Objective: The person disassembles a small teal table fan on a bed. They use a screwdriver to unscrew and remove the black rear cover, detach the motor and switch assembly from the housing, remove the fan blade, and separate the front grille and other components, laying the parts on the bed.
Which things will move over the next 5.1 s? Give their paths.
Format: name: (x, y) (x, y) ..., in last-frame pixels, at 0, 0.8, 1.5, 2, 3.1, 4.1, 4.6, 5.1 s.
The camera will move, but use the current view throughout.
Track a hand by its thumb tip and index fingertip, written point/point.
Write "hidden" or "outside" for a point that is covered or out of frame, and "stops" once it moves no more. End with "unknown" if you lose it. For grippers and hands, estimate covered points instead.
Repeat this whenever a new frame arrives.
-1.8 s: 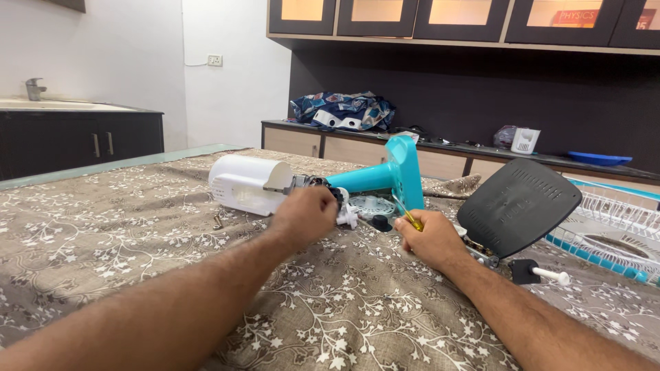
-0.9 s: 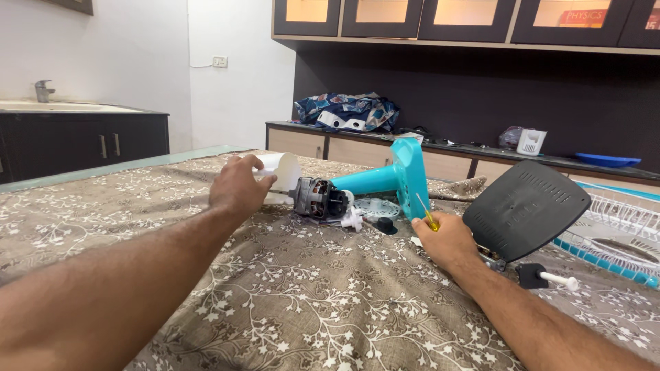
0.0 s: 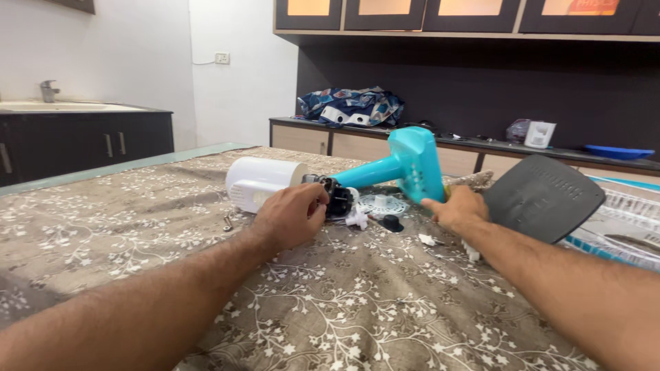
yellow-handled screwdriver: (448, 193) (411, 229) (393, 229) (398, 228) (403, 229) (405, 219) (406, 223) (420, 201)
white plastic motor housing: (264, 183) (264, 183) (264, 183) (264, 183) (264, 183) (264, 183) (252, 174) (248, 175)
left hand: (321, 212)/(320, 206) (312, 253)/(313, 230) (322, 232)/(314, 234) (316, 234)/(306, 236) (305, 211)/(322, 168) (359, 220)/(360, 187) (307, 214)/(310, 178) (310, 185)/(313, 165)
right hand: (424, 205)/(436, 207) (394, 242)/(415, 246) (391, 240)/(405, 239) (399, 240)/(411, 240) (396, 242)/(411, 241) (399, 223)/(402, 224) (398, 229)/(403, 230) (407, 205)/(414, 218)

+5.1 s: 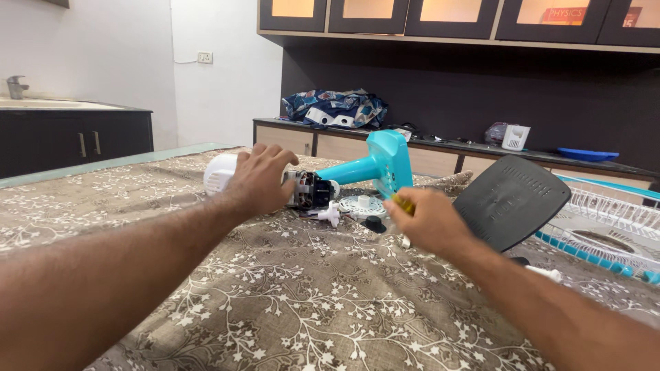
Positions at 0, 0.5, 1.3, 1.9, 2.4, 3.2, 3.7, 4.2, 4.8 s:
yellow-handled screwdriver: (398, 201) (579, 181) (580, 241) (613, 203) (635, 78) (402, 213) (405, 241) (410, 219) (404, 226)
white plastic motor housing: (224, 173) (244, 182) stops
teal plastic grille ring: (592, 258) (592, 258) (606, 267) (580, 194) (560, 137) (443, 173) (448, 184) (442, 183) (439, 195)
black base plate: (511, 201) (511, 201) (511, 201) (505, 206) (481, 231) stops
white wire fan grille: (603, 227) (603, 227) (603, 227) (600, 192) (590, 214) stops
left hand: (290, 185)/(294, 165) (320, 198)/(324, 191) (322, 205)/(327, 196) (318, 204)/(325, 195) (320, 205)/(326, 198) (298, 122)/(314, 144) (360, 201)/(363, 212) (353, 192)/(359, 211) (352, 195)/(362, 208)
right hand: (385, 205)/(392, 218) (578, 202)/(606, 215) (591, 263)/(604, 260) (596, 192)/(611, 218) (633, 83)/(638, 109) (372, 208)/(383, 210) (384, 217)/(380, 200) (403, 230)/(406, 241) (393, 231)/(403, 240)

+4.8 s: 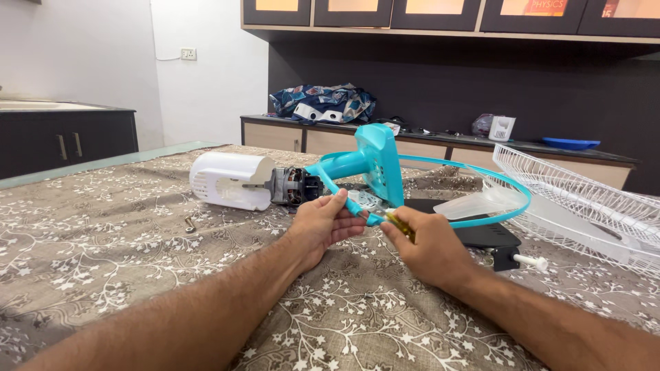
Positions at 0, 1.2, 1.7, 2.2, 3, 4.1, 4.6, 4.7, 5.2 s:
yellow-handled screwdriver: (394, 221) (392, 212) (350, 185) (348, 191) (343, 187) (343, 192) stops
teal plastic grille ring: (428, 189) (427, 203) (428, 208) stops
left hand: (343, 191)/(353, 204) (349, 202)/(351, 216) (356, 213)/(359, 225) (347, 210)/(350, 223) (339, 206)/(340, 220) (326, 198)/(327, 212) (330, 202)/(331, 219) stops
right hand: (384, 226)/(394, 234) (384, 223)/(393, 229) (342, 192)/(343, 204) (341, 196)/(344, 211) (336, 190)/(341, 202) (332, 194)/(338, 208) (336, 195)/(333, 210) stops

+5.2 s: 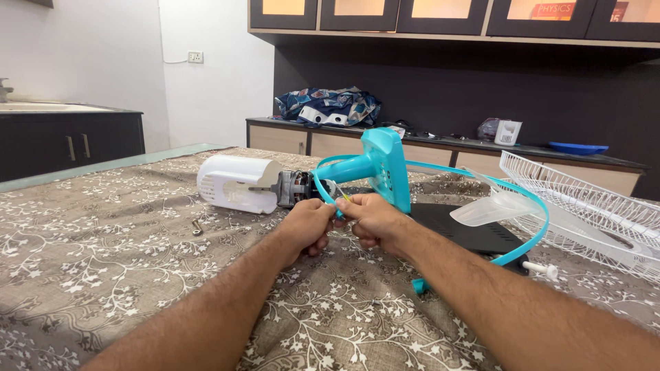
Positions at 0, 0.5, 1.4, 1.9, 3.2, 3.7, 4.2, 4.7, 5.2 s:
yellow-handled screwdriver: (345, 197) (347, 198) (349, 200) (364, 206) (396, 223) (391, 218) (390, 220) (376, 221) (379, 228)
metal fan motor: (300, 188) (300, 188) (300, 188) (300, 188) (299, 190) (312, 160) (292, 198) (322, 214) (328, 223)
teal plastic grille ring: (435, 212) (435, 213) (434, 212) (433, 216) (448, 202) (440, 224) stops
left hand: (335, 203)/(333, 222) (334, 205)/(330, 222) (327, 212)/(321, 214) (329, 195)/(314, 192) (308, 195)/(278, 194) (317, 167)/(288, 163) (304, 207)/(262, 197) (338, 229)/(289, 207) (336, 239)/(294, 219)
right hand: (341, 199)/(340, 213) (343, 200)/(341, 214) (344, 206)/(343, 218) (351, 215)/(362, 229) (391, 237)/(404, 224) (382, 226)/(398, 229) (377, 227)/(382, 240) (355, 226)/(364, 247) (360, 243)/(369, 256)

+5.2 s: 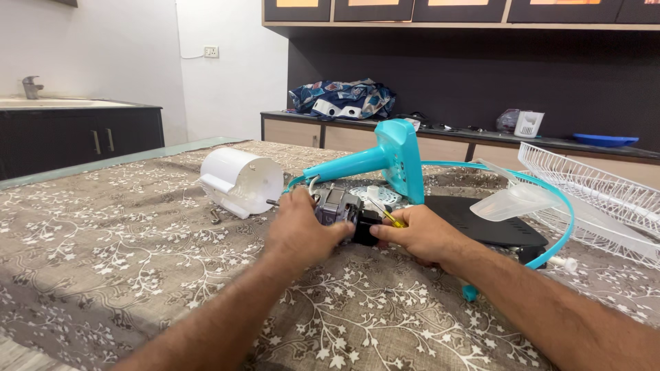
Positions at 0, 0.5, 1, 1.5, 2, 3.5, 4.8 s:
yellow-handled screwdriver: (391, 217) (422, 194) (466, 161) (501, 205) (519, 226) (445, 199) (452, 198)
metal fan motor: (340, 212) (338, 215) (327, 211) (326, 209) (325, 210) stops
teal plastic grille ring: (454, 214) (454, 214) (454, 214) (454, 214) (454, 214) (437, 200) (429, 213)
small black cover with white knob: (551, 260) (551, 260) (551, 260) (551, 260) (526, 257) (443, 223) (460, 219)
left hand: (348, 229)/(307, 209) (346, 247)/(332, 185) (333, 234)/(321, 179) (335, 232)/(319, 177) (336, 231)/(318, 178) (353, 201)/(342, 184) (418, 273)/(429, 271)
right hand: (372, 233)/(381, 246) (413, 204)/(404, 209) (457, 170)/(452, 185) (505, 223)/(513, 230) (542, 255)/(530, 245) (442, 223)/(442, 224) (453, 215)/(454, 219)

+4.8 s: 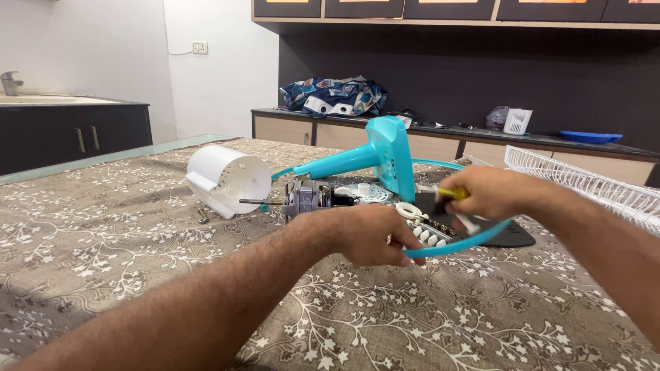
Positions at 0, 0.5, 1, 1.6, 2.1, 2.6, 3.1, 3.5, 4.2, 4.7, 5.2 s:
yellow-handled screwdriver: (447, 193) (457, 176) (447, 186) (412, 216) (395, 220) (391, 217) (386, 215) (378, 204) (375, 197) (373, 199) (362, 196)
teal plastic grille ring: (423, 206) (430, 192) (409, 205) stops
small black cover with white knob: (454, 211) (450, 196) (443, 204) (407, 231) (370, 222) (372, 223) (368, 227) (364, 224) (360, 220) (358, 219) (353, 218)
left hand: (412, 267)/(423, 265) (435, 232)/(430, 227) (446, 214)/(424, 220) (373, 170)/(375, 162) (351, 204)/(350, 191) (361, 209)/(359, 203) (331, 184)/(321, 157) (319, 223)/(317, 179) (324, 221)/(313, 179) stops
right hand: (447, 209)/(448, 214) (449, 189)/(441, 191) (449, 201)/(444, 195) (410, 230)/(408, 235) (381, 231)/(368, 232) (382, 226)/(373, 230) (375, 228)/(364, 231) (363, 220)/(361, 219) (361, 214)/(365, 210) (357, 215)/(358, 210) (355, 214)/(352, 210)

